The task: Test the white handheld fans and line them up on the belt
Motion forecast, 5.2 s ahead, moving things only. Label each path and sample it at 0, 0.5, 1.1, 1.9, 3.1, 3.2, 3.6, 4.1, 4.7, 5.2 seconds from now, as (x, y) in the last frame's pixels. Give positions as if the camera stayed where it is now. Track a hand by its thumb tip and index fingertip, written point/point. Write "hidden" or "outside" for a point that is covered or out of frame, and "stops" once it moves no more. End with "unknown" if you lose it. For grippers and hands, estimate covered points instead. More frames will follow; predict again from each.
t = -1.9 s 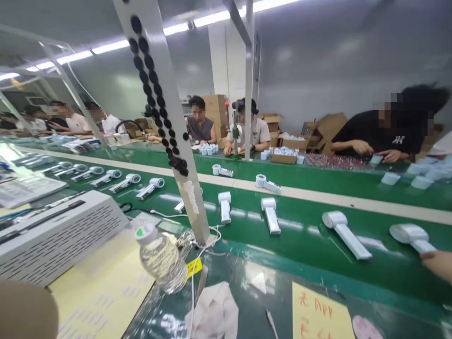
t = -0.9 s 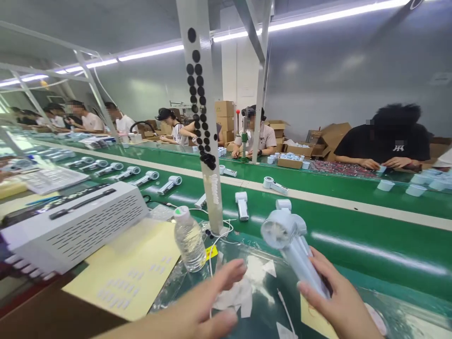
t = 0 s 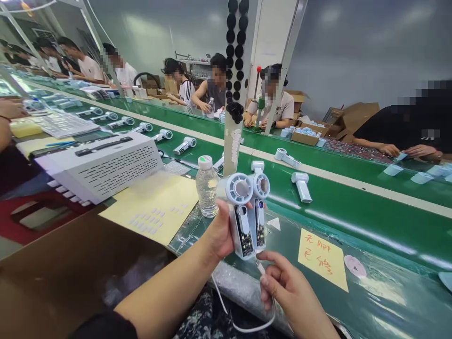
white handheld fan: (240, 212) (248, 219) (238, 223) (253, 230) (257, 239) (259, 234) (259, 240) (261, 245) (269, 255) (266, 247)
white handheld fan: (259, 207) (267, 210) (261, 215) (297, 248) (297, 264) (298, 260) (298, 261) (302, 263) (309, 276) (309, 274)
white charging cable: (251, 329) (246, 328) (247, 328) (256, 303) stops
left hand: (219, 202)/(250, 213) (226, 210)/(259, 224) (210, 214)/(250, 227) (266, 258)/(265, 243) (268, 251)/(265, 242) (270, 252)/(267, 243) (271, 254)/(268, 245) (265, 234)/(266, 233) (279, 272)/(280, 250) (271, 245)/(278, 238)
right hand: (259, 267)/(255, 266) (260, 265)/(253, 286) (262, 266)/(253, 285) (294, 266)/(288, 246) (296, 268)/(286, 258) (297, 268)/(287, 256) (297, 265)/(284, 259) (314, 260)/(291, 259) (317, 261)/(299, 265) (322, 263)/(303, 257)

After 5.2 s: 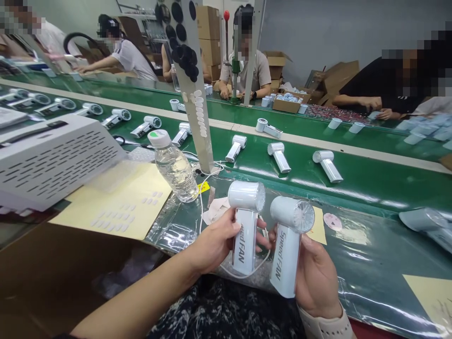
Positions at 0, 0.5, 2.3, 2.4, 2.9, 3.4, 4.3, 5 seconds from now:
white handheld fan: (245, 224) (253, 236) hidden hidden (298, 214) (327, 200) hidden (393, 220)
white handheld fan: (288, 242) (295, 250) (384, 240) (325, 229) (305, 230) (337, 205) hidden (433, 223)
white handheld fan: (327, 165) (327, 165) (327, 165) (327, 165) (327, 165) (327, 165) hidden (284, 179)
white handheld fan: (278, 156) (278, 156) (278, 156) (278, 156) (278, 156) (278, 156) (278, 156) (268, 187)
left hand: (247, 224)/(256, 214) (248, 247)/(258, 218) (222, 207)/(233, 207) (225, 200)/(250, 210) (251, 184)/(298, 190) (280, 200)/(284, 189) (284, 221)/(282, 220) (260, 195)/(277, 192)
right hand: (300, 230)/(283, 227) (300, 231)/(287, 224) (365, 241)/(347, 231) (332, 217)/(316, 215) (302, 227)/(325, 210) (292, 223)/(319, 188) unknown

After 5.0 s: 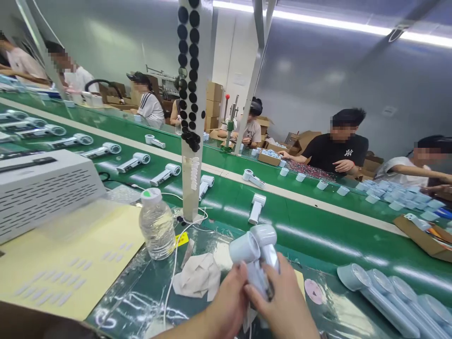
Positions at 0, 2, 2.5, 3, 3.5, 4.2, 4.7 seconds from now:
white handheld fan: (267, 249) hidden hidden (216, 266) (223, 257) (224, 262) (220, 276)
white handheld fan: (251, 262) hidden hidden (195, 276) (198, 269) (201, 275) (187, 294)
white handheld fan: (256, 207) (226, 196) (225, 219) (247, 263) stops
white handheld fan: (205, 186) (210, 194) (218, 223) hidden hidden hidden hidden
right hand: (251, 288)/(258, 266) (213, 206)/(221, 203) (229, 234)/(233, 239) (238, 308)/(242, 313) outside/(219, 319) (227, 335)/outside outside

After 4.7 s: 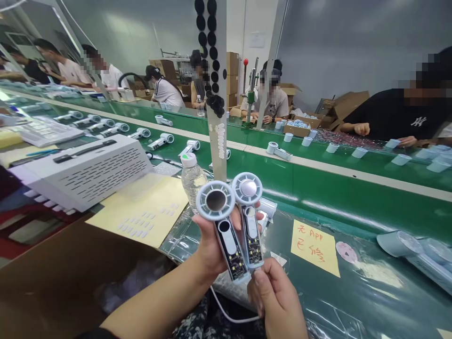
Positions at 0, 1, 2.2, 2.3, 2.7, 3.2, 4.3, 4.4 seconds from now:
white handheld fan: (249, 217) (307, 252) (296, 257) (295, 261) (297, 255) (296, 256) (300, 262) (302, 265)
white handheld fan: (223, 228) (265, 238) (256, 236) (254, 244) (258, 240) (254, 238) (259, 244) (260, 247)
white charging cable: (239, 321) (252, 297) stops
left hand: (198, 218)/(240, 232) (267, 255)/(273, 243) (266, 254)/(265, 246) (267, 257)/(267, 254) (267, 256)/(265, 248) (264, 255)/(262, 246) (273, 266)/(269, 249) (274, 266)/(266, 243)
right hand: (256, 265)/(253, 288) (292, 261)/(293, 240) (294, 261)/(283, 252) (293, 263)/(281, 253) (295, 263)/(283, 249) (293, 257)/(283, 247) (308, 254)/(288, 257) (312, 252)/(286, 255)

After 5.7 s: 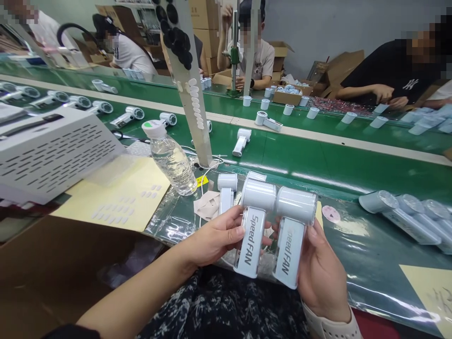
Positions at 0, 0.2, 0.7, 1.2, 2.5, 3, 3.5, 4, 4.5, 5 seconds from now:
white handheld fan: (292, 234) (295, 237) (299, 235) (297, 240) hidden hidden (402, 308) (291, 259) (364, 213) (368, 202)
white handheld fan: (253, 226) (256, 228) (260, 226) (262, 229) (205, 203) (208, 215) (187, 210) (257, 250) (331, 204) (349, 200)
white handheld fan: (255, 179) (255, 179) (255, 179) (255, 179) (255, 179) (255, 179) (255, 179) (255, 179) (252, 183) (245, 168)
left hand: (251, 231)/(262, 210) (254, 231)/(264, 211) (253, 231)/(265, 213) (256, 236)/(266, 213) (236, 226)/(237, 212) (244, 217)/(238, 205) (222, 222)/(215, 211) (255, 235)/(266, 198) (248, 201)/(246, 178) (252, 189)/(241, 174)
right hand: (306, 222)/(296, 209) (302, 220)/(296, 209) (309, 224)/(308, 207) (299, 225)/(291, 213) unknown

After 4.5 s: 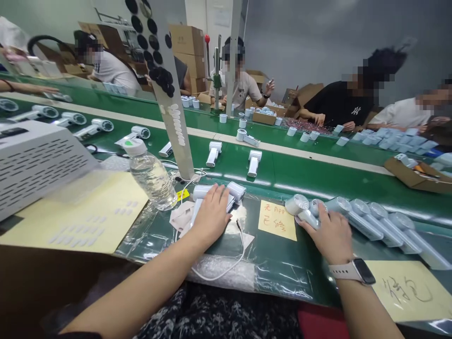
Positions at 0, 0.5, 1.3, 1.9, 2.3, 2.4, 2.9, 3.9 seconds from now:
white handheld fan: (326, 217) (328, 207) stops
white handheld fan: (302, 211) (315, 206) stops
white handheld fan: (233, 195) (225, 181) (205, 190) (200, 197) (200, 197) (203, 199) (193, 199) (187, 226)
white handheld fan: (254, 162) (254, 162) (229, 189) (224, 193) (222, 192) (225, 194) (219, 192) (247, 226)
white charging cable: (222, 275) (222, 275) (219, 278) (210, 297) (207, 301) (206, 304) (210, 301) hidden
left hand: (230, 213)/(228, 191) (232, 201)/(222, 187) (194, 184)/(215, 188) (185, 189)/(213, 202) (185, 191)/(214, 202) (187, 193)/(216, 203) (173, 193)/(208, 204) (168, 201)/(205, 216)
right hand: (304, 217)/(319, 202) (276, 185)/(278, 175) (237, 222)/(239, 228) (216, 237)/(220, 248) (217, 234)/(220, 252) (217, 233)/(219, 252) (223, 233)/(224, 254) (227, 214)/(226, 208)

